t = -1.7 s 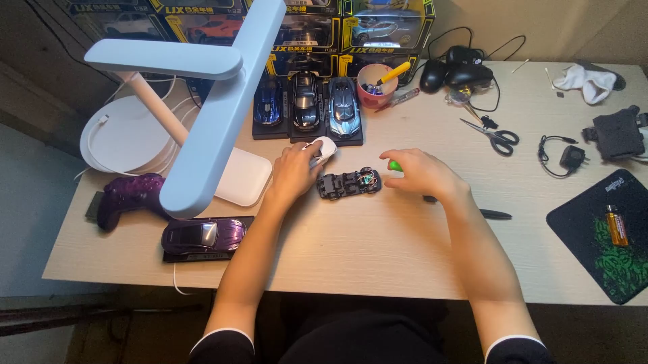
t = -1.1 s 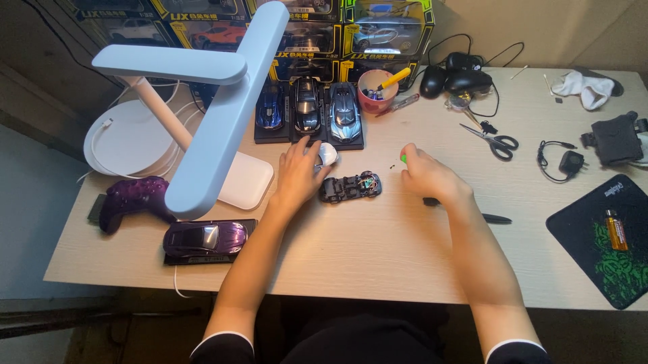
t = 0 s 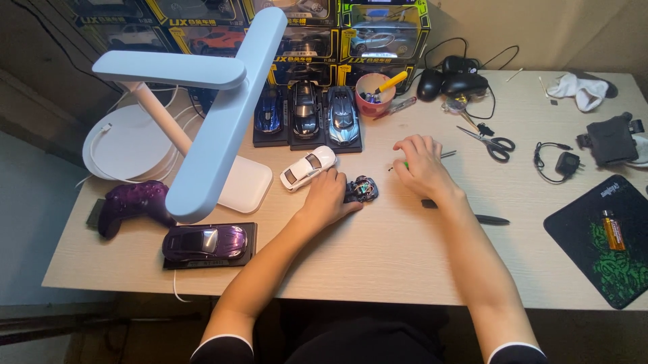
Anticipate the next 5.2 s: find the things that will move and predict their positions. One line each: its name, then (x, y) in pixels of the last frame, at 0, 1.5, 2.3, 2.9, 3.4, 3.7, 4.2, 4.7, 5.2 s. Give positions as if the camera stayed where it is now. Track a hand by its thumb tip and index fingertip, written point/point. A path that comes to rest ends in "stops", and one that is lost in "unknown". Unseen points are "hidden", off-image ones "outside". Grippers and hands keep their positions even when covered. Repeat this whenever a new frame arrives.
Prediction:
black toy car chassis with wiring: (351, 191) (359, 210) (361, 216) (361, 215) (362, 216) (363, 217) (363, 217) (357, 215) (356, 213)
left hand: (358, 206)/(341, 184) (360, 230)/(351, 199) (366, 235)/(348, 206) (362, 234)/(353, 204) (354, 233)/(359, 207) (353, 234)/(359, 207) (352, 234)/(366, 205) (354, 229)/(367, 205) (359, 228)/(368, 207)
right hand: (396, 165)/(397, 152) (365, 229)/(366, 196) (366, 234)/(363, 200) (366, 235)/(364, 201) (366, 235)/(366, 198) (366, 235)/(366, 197) (367, 234)/(369, 187) (368, 232)/(371, 180) (370, 230)/(374, 180)

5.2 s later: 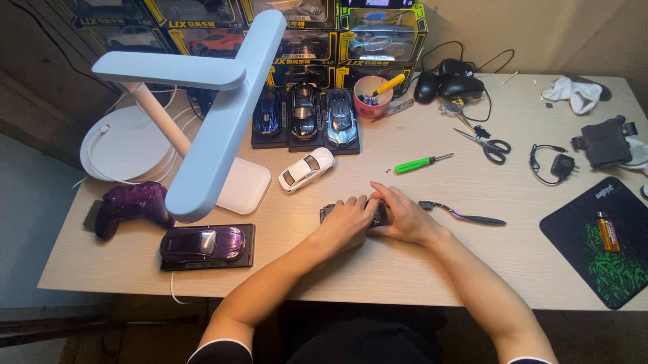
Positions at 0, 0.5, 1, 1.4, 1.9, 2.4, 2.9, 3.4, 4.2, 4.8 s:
left hand: (357, 230)/(367, 208) (359, 227)/(368, 208) (360, 225)/(367, 211) (361, 232)/(358, 204) (361, 231)/(355, 205) (361, 233)/(354, 205) (363, 234)/(354, 204) (362, 238)/(352, 207) (362, 238)/(349, 211) (340, 196)/(336, 184)

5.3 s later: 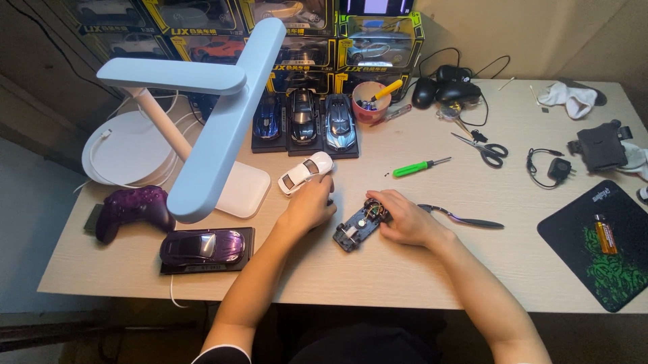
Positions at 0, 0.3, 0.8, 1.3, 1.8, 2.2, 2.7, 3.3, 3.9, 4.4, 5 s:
black toy car chassis with wiring: (360, 224) (363, 225) (363, 224) (363, 221) (361, 221) (360, 217) (370, 210) (371, 203) (371, 201) (360, 178) (359, 188)
black toy car seat insert: (330, 202) (331, 205) (322, 208) (313, 211) stops
left hand: (332, 207)/(328, 193) (335, 210)/(332, 193) (335, 209)/(332, 193) (354, 205)/(356, 201) (356, 202)/(353, 196) (358, 203)/(353, 194) (367, 207)/(368, 196) (367, 199)/(364, 180) (366, 199)/(362, 181) (353, 180)/(341, 164) (355, 181)/(357, 175)
right hand: (383, 223)/(368, 191) (387, 217)/(367, 190) (386, 214)/(369, 192) (385, 213)/(369, 189) (381, 210)/(379, 203) (381, 207)/(384, 204) (386, 196)/(388, 193) (387, 193)/(391, 181) (388, 193)/(390, 180) (388, 195)/(381, 185) (425, 174)/(427, 172)

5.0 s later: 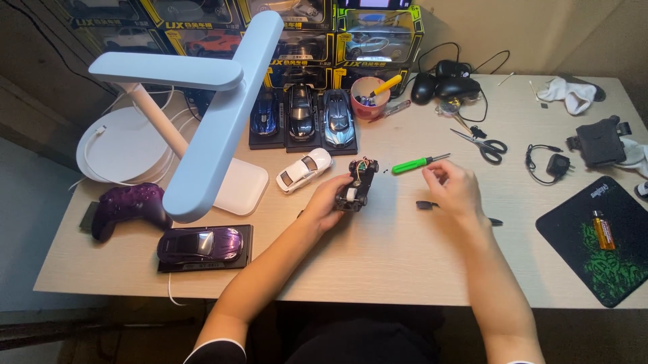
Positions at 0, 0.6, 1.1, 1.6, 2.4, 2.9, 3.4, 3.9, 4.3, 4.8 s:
black toy car chassis with wiring: (357, 185) (369, 191) stops
black and purple toothbrush: (461, 215) (447, 190) (417, 193) (418, 197) (417, 199) (419, 194) (417, 197) stops
left hand: (353, 178)/(355, 172) (365, 185)/(372, 180) (373, 194)/(379, 178) (369, 194)/(377, 180) (370, 194)/(378, 181) (370, 193)/(378, 180) stops
right hand: (424, 171)/(427, 169) (434, 189)/(434, 179) (403, 191)/(387, 180) (403, 195)/(390, 192) (400, 199)/(391, 198) (401, 194)/(393, 193) (399, 197)/(391, 194) stops

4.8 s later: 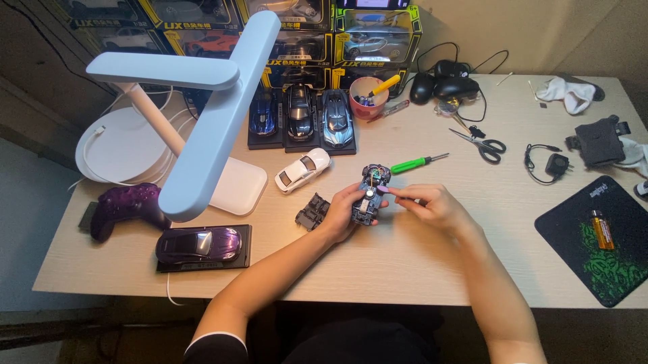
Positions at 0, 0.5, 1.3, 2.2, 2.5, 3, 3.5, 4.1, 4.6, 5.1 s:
black toy car chassis with wiring: (371, 194) (370, 194) (370, 194) (369, 192) (368, 185) (370, 181) stops
black and purple toothbrush: (415, 199) (413, 207) (414, 203) (409, 203) (403, 198) (411, 189) (404, 194) (401, 189) (400, 193) (398, 197)
left hand: (367, 190)/(376, 182) (367, 192)/(375, 184) (369, 189)/(378, 182) (368, 187)/(376, 178) (377, 202)/(368, 169) (382, 211)/(364, 171) (385, 216)/(368, 176) (383, 210)/(366, 176) (387, 214)/(373, 180) (386, 212)/(372, 177)
right hand: (399, 201)/(388, 193) (396, 212)/(385, 205) (399, 205)/(388, 193) (402, 210)/(385, 187) (406, 206)/(394, 174) (406, 193)/(403, 180) (402, 197)/(400, 187) (402, 190)/(397, 188) (397, 195)/(393, 193) (396, 200)/(393, 200)

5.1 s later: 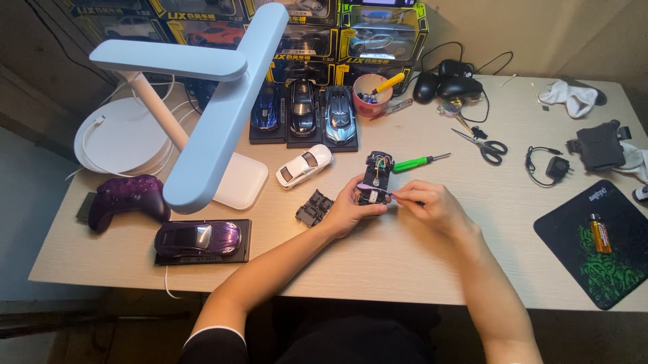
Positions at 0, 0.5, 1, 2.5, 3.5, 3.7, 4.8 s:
black and purple toothbrush: (400, 196) (423, 175) (420, 174) stops
left hand: (387, 211)/(374, 175) (381, 198)/(371, 175) (381, 197)/(372, 174) (385, 201)/(380, 175) (387, 205)/(384, 182) (380, 194)/(375, 175) (376, 190)/(369, 171)
right hand: (398, 199)/(395, 199) (425, 176)/(419, 168) (419, 177)/(414, 169) (425, 174)/(417, 166) (419, 175)/(413, 167) (427, 172)/(420, 166) (420, 175)/(415, 167)

